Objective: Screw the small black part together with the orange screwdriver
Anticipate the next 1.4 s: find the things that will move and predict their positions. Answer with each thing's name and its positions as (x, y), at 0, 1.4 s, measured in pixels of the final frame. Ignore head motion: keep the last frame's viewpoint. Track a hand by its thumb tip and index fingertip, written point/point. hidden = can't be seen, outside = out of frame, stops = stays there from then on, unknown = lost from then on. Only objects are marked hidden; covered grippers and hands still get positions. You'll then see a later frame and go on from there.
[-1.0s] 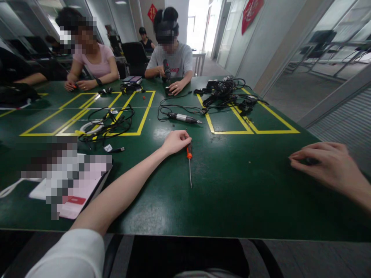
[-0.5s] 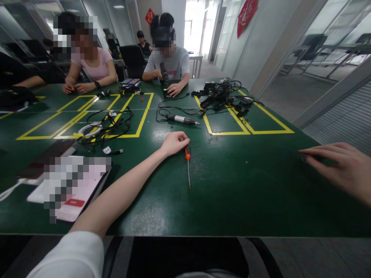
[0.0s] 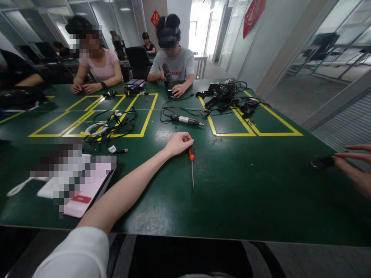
right hand: (332, 158)/(335, 160) (326, 163)/(332, 165)

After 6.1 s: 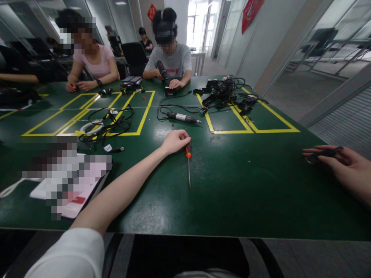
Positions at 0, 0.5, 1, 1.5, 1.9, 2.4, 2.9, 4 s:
orange and black screwdriver: (188, 156) (188, 156) (188, 156) (188, 155) (184, 151) (209, 144) (216, 131) (211, 141)
small black part: (322, 155) (323, 156) (280, 182) (201, 161) (199, 161) (199, 161) (199, 161) (196, 162)
left hand: (190, 139)/(187, 142) (190, 139)/(188, 142) (190, 139)/(188, 142) (192, 143)/(191, 142) (188, 132)/(189, 135) (216, 108)/(210, 108) (195, 141)/(205, 131) (193, 173)/(194, 165)

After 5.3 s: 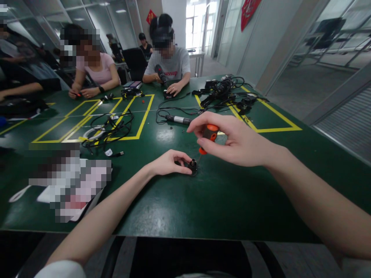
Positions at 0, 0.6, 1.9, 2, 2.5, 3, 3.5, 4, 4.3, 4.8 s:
right hand: (198, 142)/(189, 137) (192, 142)/(200, 145) (206, 135)/(207, 143) (205, 134)/(208, 135) (205, 129)/(208, 143) (201, 130)/(199, 140) (208, 125)/(208, 133) (209, 128)/(209, 135) (205, 127)/(208, 144) (206, 128)/(209, 134)

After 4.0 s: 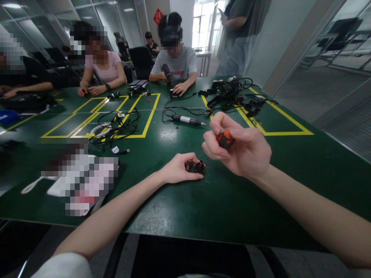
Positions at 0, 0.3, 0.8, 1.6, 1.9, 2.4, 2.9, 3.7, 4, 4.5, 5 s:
left hand: (204, 179)/(201, 168) (199, 176)/(203, 168) (199, 179)/(203, 163) (202, 177)/(200, 166) (205, 177)/(201, 166) (203, 175)/(202, 166) (203, 175)/(202, 165) (203, 175)/(202, 165) (203, 179)/(204, 163) (199, 177)/(203, 159) (196, 176)/(203, 161)
right hand: (222, 129)/(221, 136) (218, 128)/(220, 145) (220, 129)/(221, 135) (219, 124)/(218, 140) (226, 122)/(220, 141) (221, 122)/(221, 148) (221, 122)/(223, 150) (224, 121)/(220, 137) (218, 124)/(218, 143) (218, 125)/(217, 135) (224, 122)/(218, 136)

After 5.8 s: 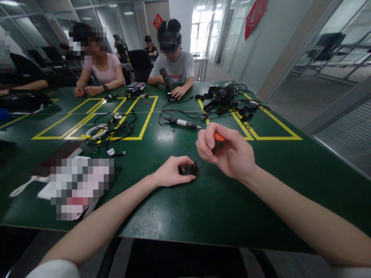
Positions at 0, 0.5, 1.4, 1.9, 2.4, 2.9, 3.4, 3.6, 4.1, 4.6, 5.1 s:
right hand: (214, 124)/(213, 146) (214, 122)/(213, 139) (218, 128)/(214, 143) (221, 124)/(214, 147) (217, 122)/(214, 155) (214, 123)/(213, 152) (215, 127)/(214, 153) (218, 124)/(213, 152) (216, 124)/(219, 149) (217, 128)/(216, 146) (215, 129)/(215, 140)

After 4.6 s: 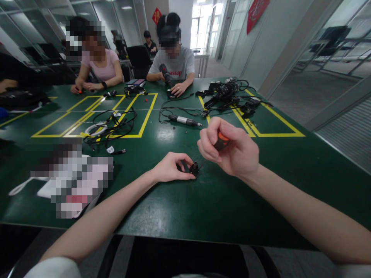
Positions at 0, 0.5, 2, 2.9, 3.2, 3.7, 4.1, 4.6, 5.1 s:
left hand: (197, 179)/(193, 169) (197, 179)/(192, 168) (197, 179)/(191, 170) (197, 179)/(191, 170) (197, 179)/(192, 170) (197, 178)/(191, 171) (197, 177)/(191, 171) (197, 176)/(192, 171) (196, 175)/(196, 162)
right hand: (218, 123)/(217, 143) (217, 124)/(216, 136) (220, 122)/(223, 150) (222, 125)/(219, 145) (219, 128)/(216, 142) (220, 127)/(217, 138) (220, 120)/(219, 149) (220, 125)/(219, 149) (220, 127)/(216, 142)

